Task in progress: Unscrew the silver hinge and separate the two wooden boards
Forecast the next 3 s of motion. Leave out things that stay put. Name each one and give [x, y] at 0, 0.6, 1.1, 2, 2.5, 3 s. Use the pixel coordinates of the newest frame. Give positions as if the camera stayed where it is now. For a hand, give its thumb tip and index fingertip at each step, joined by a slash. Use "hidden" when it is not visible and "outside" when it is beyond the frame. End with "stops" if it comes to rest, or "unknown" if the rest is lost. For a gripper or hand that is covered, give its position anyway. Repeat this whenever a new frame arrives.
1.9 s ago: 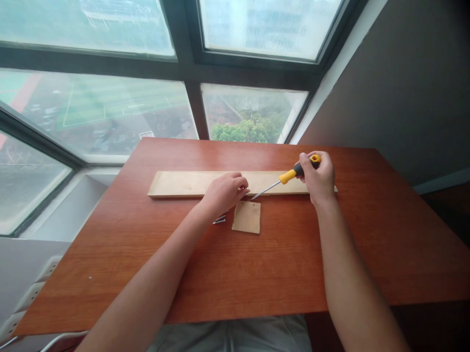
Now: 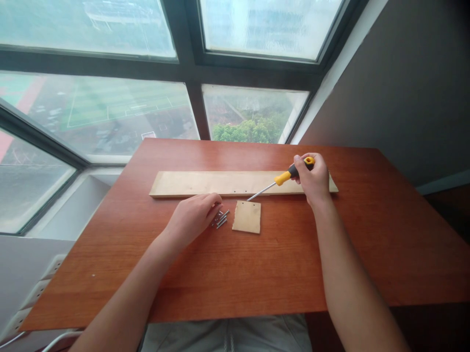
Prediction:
yellow and black screwdriver: [283, 178] [284, 177] [274, 165] [262, 201] [248, 205] [206, 188]
long wooden board: [244, 183] [244, 183] [244, 183] [206, 164] [199, 164] [199, 164]
small square wooden board: [247, 217] [247, 217] [247, 217] [246, 218] [238, 219] [190, 197]
left hand: [219, 206]/[217, 209] [219, 218]/[219, 213] [219, 213]/[226, 202] [177, 176]/[177, 164] [234, 234]/[235, 208] [177, 202]/[182, 188]
right hand: [297, 157]/[302, 160] [298, 156]/[302, 160] [290, 171]/[282, 166] [257, 205]/[259, 200] [242, 211]/[246, 204] [200, 194]/[204, 187]

